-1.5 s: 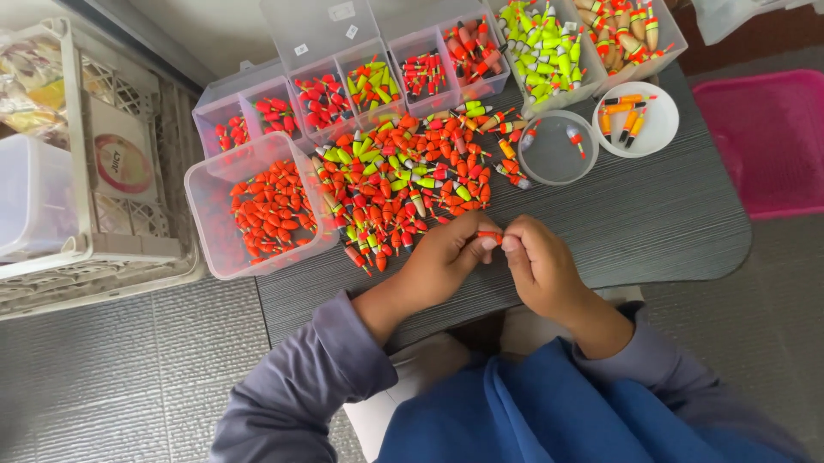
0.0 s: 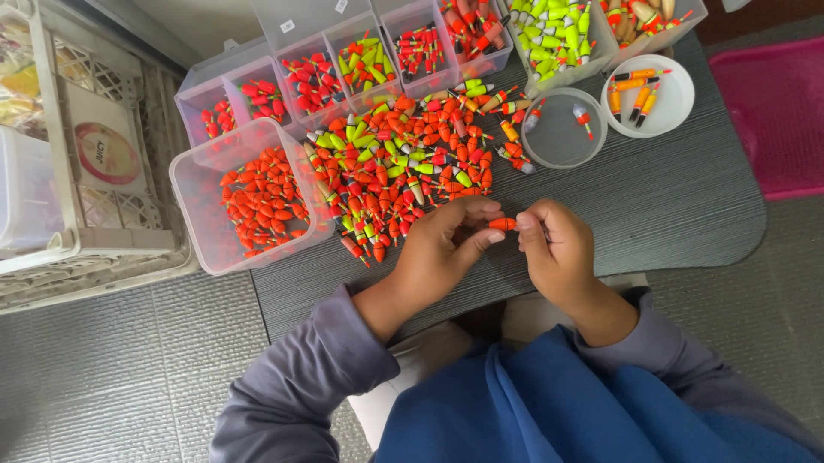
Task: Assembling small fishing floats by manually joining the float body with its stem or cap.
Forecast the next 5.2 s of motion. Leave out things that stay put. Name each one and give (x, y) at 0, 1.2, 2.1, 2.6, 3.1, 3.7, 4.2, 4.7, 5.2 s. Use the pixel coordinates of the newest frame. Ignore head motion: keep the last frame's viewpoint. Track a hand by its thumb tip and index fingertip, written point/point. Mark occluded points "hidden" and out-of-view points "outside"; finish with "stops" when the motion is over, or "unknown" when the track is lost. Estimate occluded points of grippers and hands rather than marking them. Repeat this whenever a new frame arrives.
small red fishing float: hidden hidden hidden hidden hidden (446, 213) (446, 224) (450, 246) (455, 272)
left hand: (504, 233)/(498, 208) (498, 232)/(498, 222) (497, 228)/(498, 214) (497, 231)/(499, 216) (497, 233)/(500, 225) (251, 195)/(210, 185) (446, 262)/(426, 236) (447, 265)/(453, 275) (442, 267)/(449, 273)
right hand: (526, 210)/(520, 231) (521, 213)/(514, 241) (522, 211)/(514, 244) (517, 214)/(516, 226) (522, 214)/(517, 244) (475, 233)/(468, 207) (454, 230)/(464, 223) (461, 268)/(463, 272) (467, 274)/(468, 284)

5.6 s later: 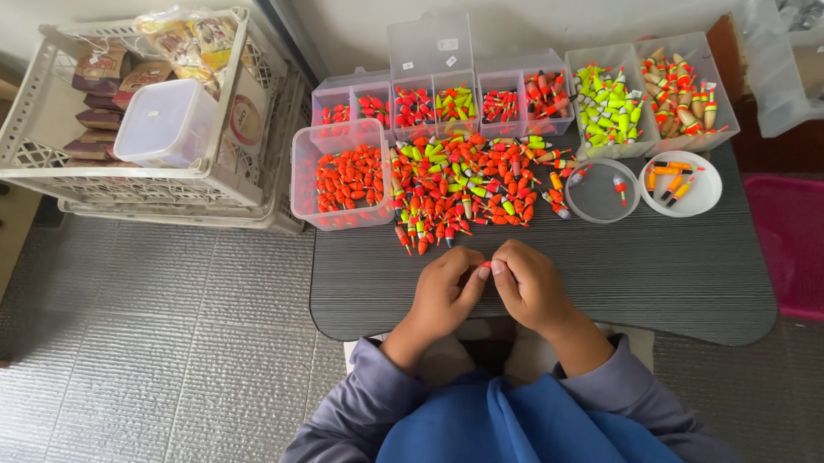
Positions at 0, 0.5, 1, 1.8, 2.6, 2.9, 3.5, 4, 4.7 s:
left hand: (486, 268)/(484, 268) (484, 263)/(483, 261) (480, 258)/(482, 259) (483, 263)/(481, 261) (483, 263)/(483, 263) (485, 264)/(483, 261) (486, 265)/(486, 259) (486, 264)/(491, 258) (330, 107)/(318, 111)

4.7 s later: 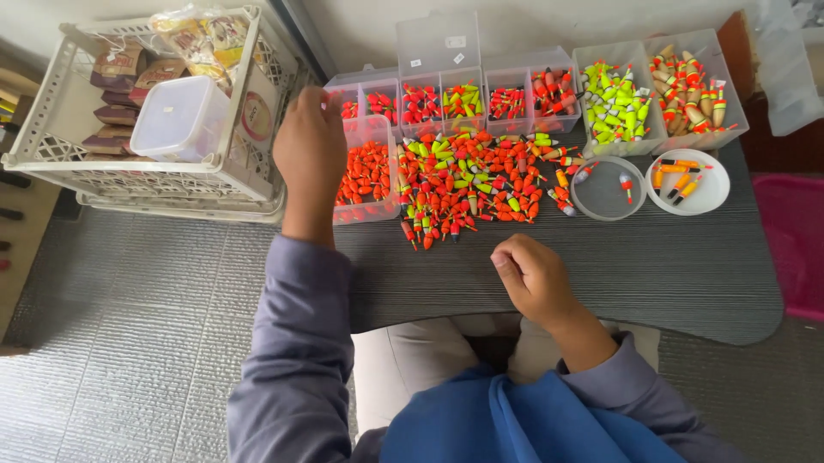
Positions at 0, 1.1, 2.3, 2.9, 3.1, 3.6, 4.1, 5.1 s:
long orange and black fishing float: hidden (460, 238) (478, 253) stops
left hand: (337, 102)/(326, 106) (447, 247)/(449, 234) (468, 249)/(469, 255) (466, 246)/(468, 252) (461, 244)/(465, 251) (459, 244)/(464, 252) stops
right hand: (496, 250)/(496, 265) (489, 253)/(491, 251) (482, 253)/(491, 248) (484, 253)/(489, 247) (481, 251)/(484, 234) stops

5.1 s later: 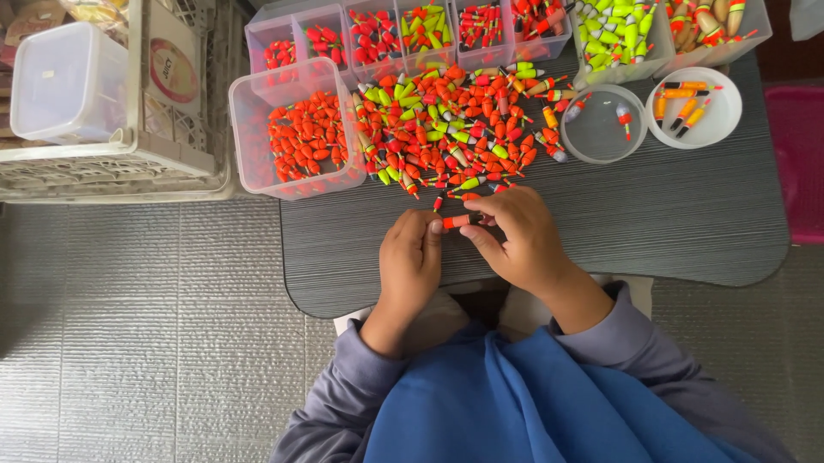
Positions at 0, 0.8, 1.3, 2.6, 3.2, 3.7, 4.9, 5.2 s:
left hand: (434, 217)/(442, 230) (433, 217)/(439, 230) (434, 217)/(439, 229) (458, 239)/(451, 224) (480, 255)/(475, 223) (466, 243)/(464, 238) (464, 229)/(463, 232) (465, 230)/(466, 232)
right hand: (463, 228)/(464, 204) (461, 228)/(470, 218) (463, 227)/(472, 221) (481, 124)/(483, 115) (483, 130)/(482, 113) (486, 244)/(481, 230) (480, 236)/(478, 222) (478, 237)/(478, 218)

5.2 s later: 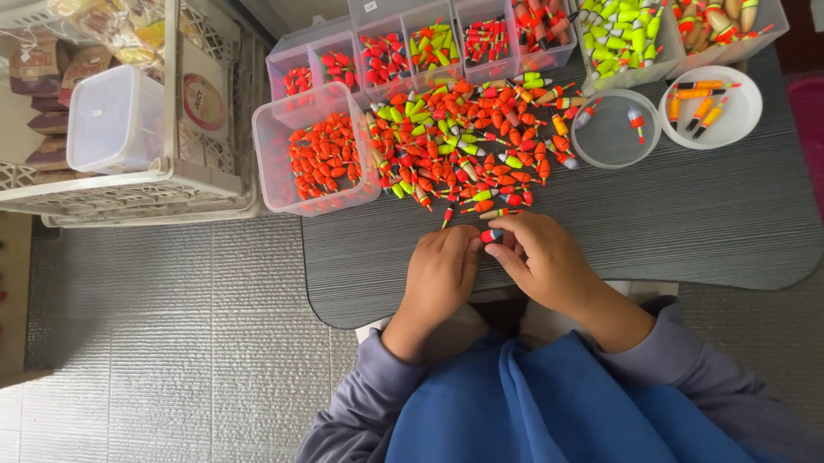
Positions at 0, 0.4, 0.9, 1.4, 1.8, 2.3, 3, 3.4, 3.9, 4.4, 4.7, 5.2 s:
left hand: (476, 239)/(477, 241) (477, 241)/(478, 247) (475, 240)/(478, 245) (475, 239)/(478, 244) (478, 243)/(481, 250) (477, 225)/(462, 231) (515, 248)/(501, 210) (507, 245)/(490, 204) (498, 236)/(491, 216) (508, 242)/(496, 230) (510, 235)/(500, 221) (515, 159)/(504, 144)
right hand: (489, 246)/(489, 227) (488, 250)/(489, 234) (486, 253)/(488, 234) (488, 250)/(492, 232) (494, 253)/(499, 246) (505, 253)/(508, 232) (525, 212)/(532, 187) (516, 215)/(523, 203) (512, 224)/(513, 217) (513, 223)/(517, 219) (518, 222)/(520, 213) (523, 156)/(526, 148)

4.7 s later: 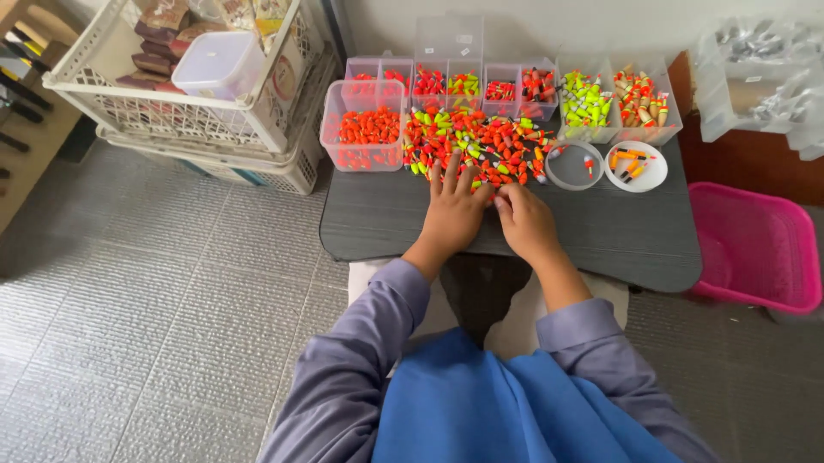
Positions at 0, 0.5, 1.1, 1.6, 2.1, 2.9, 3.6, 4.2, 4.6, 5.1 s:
left hand: (491, 206)/(487, 192) (507, 147)/(502, 137) (487, 147)/(482, 151) (489, 147)/(485, 145) (492, 149)/(489, 142) (490, 150)/(487, 148) (429, 70)/(435, 62) (500, 160)/(498, 162) (486, 157)/(485, 156) (495, 155)/(490, 158)
right hand: (499, 199)/(501, 194) (511, 154)/(514, 150) (498, 175)/(495, 174) (504, 159)/(501, 169) (503, 156)/(501, 168) (503, 162)/(501, 172) (497, 165)/(498, 152) (501, 176)/(501, 165) (500, 169)/(501, 162) (498, 163)/(499, 163)

